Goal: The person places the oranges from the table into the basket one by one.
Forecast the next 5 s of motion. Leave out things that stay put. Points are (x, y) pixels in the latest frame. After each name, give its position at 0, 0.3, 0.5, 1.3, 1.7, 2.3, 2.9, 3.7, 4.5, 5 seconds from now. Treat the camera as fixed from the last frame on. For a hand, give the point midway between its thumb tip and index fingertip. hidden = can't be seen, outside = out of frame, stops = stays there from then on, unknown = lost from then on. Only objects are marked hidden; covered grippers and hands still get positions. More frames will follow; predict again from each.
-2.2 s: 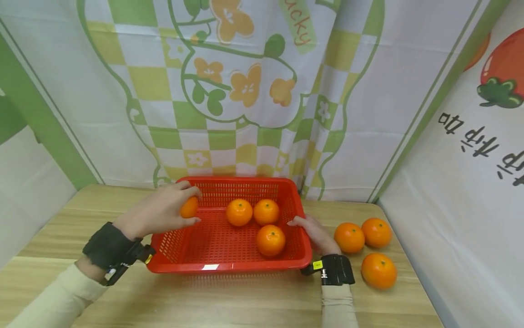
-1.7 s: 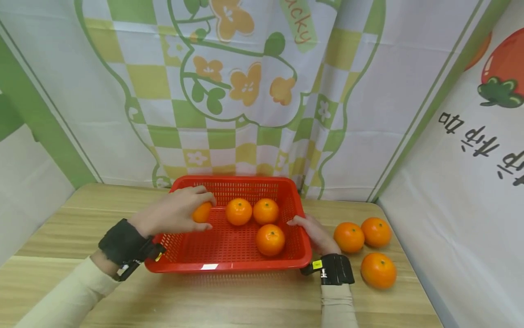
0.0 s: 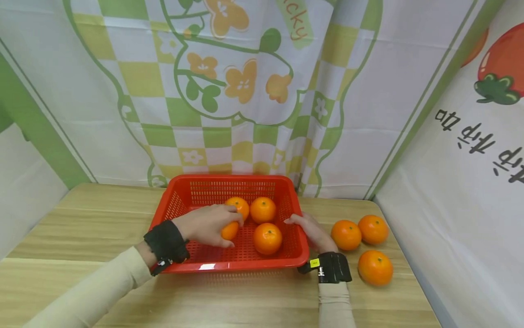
orange: (228, 230) (232, 233) (234, 235) (239, 237) (241, 238) (241, 239) (240, 240) stops
left hand: (231, 235) (235, 240) (237, 242) (242, 246) (244, 246) (244, 246) (243, 246) (240, 236) (189, 214) (165, 209)

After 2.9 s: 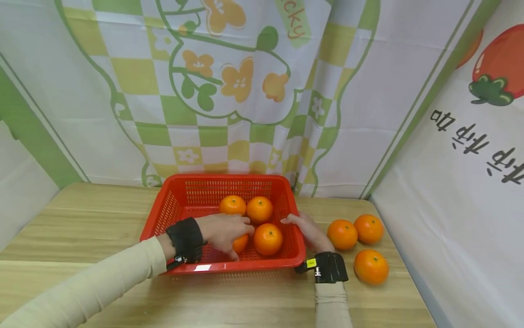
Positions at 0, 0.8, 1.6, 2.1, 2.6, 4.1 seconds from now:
left hand: (239, 246) (236, 237) (185, 214) (159, 209) (152, 204) (167, 217)
right hand: (273, 215) (273, 215) (272, 216) (273, 209) (293, 202) (356, 247)

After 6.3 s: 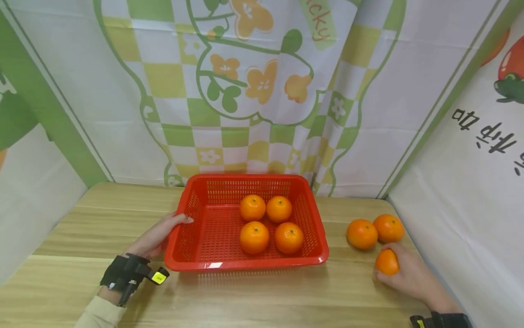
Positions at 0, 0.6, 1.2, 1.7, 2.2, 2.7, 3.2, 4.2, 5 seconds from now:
orange: (390, 262) (383, 250) (370, 237) (360, 233) (354, 230) (346, 224) (339, 218) (319, 199) (296, 193)
right hand: (368, 258) (363, 245) (349, 234) (339, 230) (334, 227) (326, 222) (319, 216) (300, 200) (278, 193)

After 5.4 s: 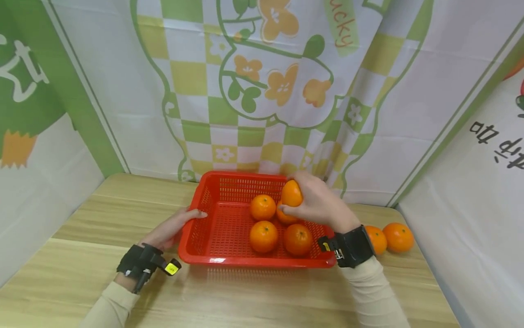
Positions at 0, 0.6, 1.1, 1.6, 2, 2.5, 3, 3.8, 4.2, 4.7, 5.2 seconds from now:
orange: (294, 194) (275, 194) (265, 191) (252, 192) (242, 191) (230, 192) (231, 197) (230, 206) (229, 209) stops
right hand: (276, 194) (259, 195) (248, 193) (234, 195) (225, 194) (214, 195) (214, 201) (212, 207) (211, 212) stops

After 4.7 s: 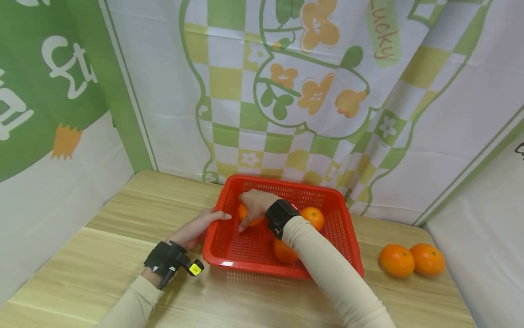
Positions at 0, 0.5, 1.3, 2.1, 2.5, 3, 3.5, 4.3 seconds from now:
right hand: (233, 215) (235, 215) (247, 207) (264, 208) (279, 202) (305, 201) (325, 209) (352, 226)

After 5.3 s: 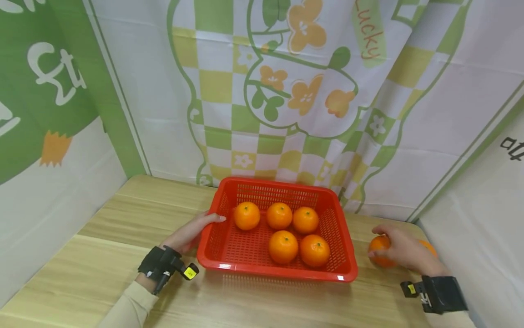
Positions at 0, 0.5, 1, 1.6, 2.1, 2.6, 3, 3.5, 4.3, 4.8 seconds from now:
orange: (382, 251) (376, 252) (372, 250) (373, 250) (373, 249) (379, 246) (378, 239) (379, 234) (370, 219) (359, 215)
right hand: (360, 240) (354, 246) (351, 248) (351, 249) (352, 249) (357, 246) (357, 239) (356, 233) (347, 219) (336, 216)

